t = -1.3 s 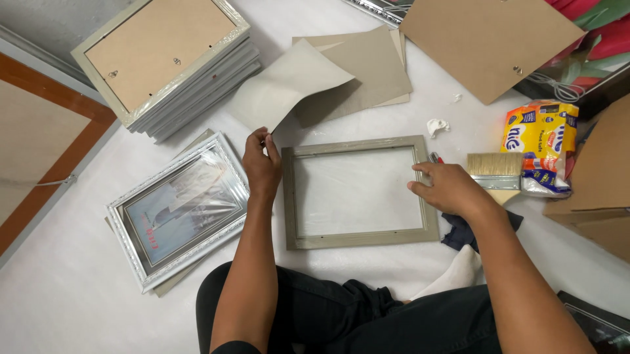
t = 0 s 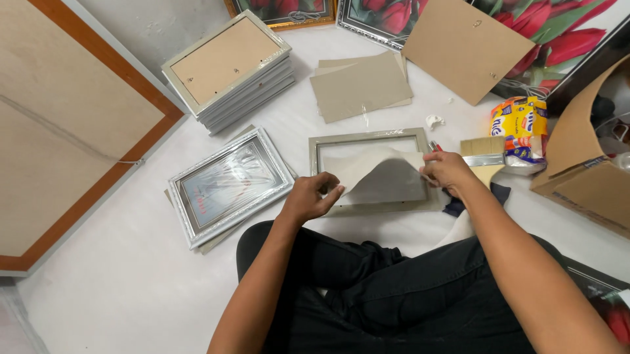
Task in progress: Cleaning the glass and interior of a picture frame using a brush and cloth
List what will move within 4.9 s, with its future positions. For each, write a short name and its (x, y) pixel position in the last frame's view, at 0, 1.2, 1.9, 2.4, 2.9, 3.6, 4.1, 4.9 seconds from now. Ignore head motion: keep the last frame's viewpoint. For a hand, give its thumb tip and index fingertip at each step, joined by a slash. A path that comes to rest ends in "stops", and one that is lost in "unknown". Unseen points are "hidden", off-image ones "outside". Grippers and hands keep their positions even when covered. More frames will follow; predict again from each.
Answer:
pale grey backing sheet: (376, 173) (363, 168) (366, 167) (364, 168) (365, 165) (365, 166) stops
left hand: (342, 188)/(335, 185) (338, 190)/(324, 162) (332, 193)/(318, 163) (333, 197)/(324, 166) (335, 196)/(330, 166) (334, 195)/(326, 166) (334, 195)/(326, 165) (311, 125)/(306, 118)
right hand: (422, 171)/(425, 158) (403, 184)/(428, 162) (404, 182)/(431, 159) (400, 185)/(405, 155) (400, 188)/(402, 154) (402, 187)/(403, 154) (401, 187)/(403, 154) (370, 178)/(376, 161)

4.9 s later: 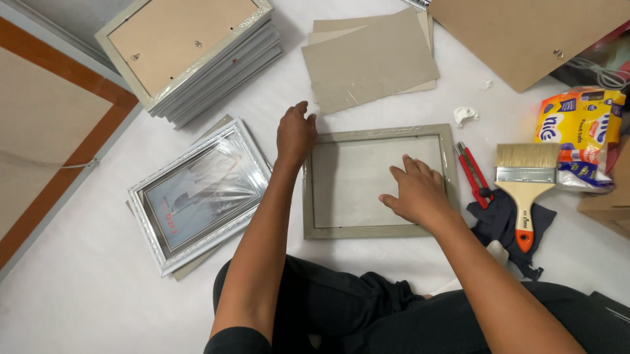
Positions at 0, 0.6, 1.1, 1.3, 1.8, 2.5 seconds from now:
clear plastic film: (372, 104) (374, 106) (371, 104) (375, 104) (380, 152) (379, 170)
left hand: (311, 117)/(305, 106) (318, 115)/(311, 113) (321, 112)/(306, 105) (320, 107)/(314, 104) (326, 185)/(333, 174) (363, 195)/(352, 153)
right hand: (386, 198)/(395, 170) (379, 191)/(387, 170) (378, 196)/(384, 176) (378, 198)/(384, 178) (382, 199)/(387, 178) (395, 186)/(411, 181)

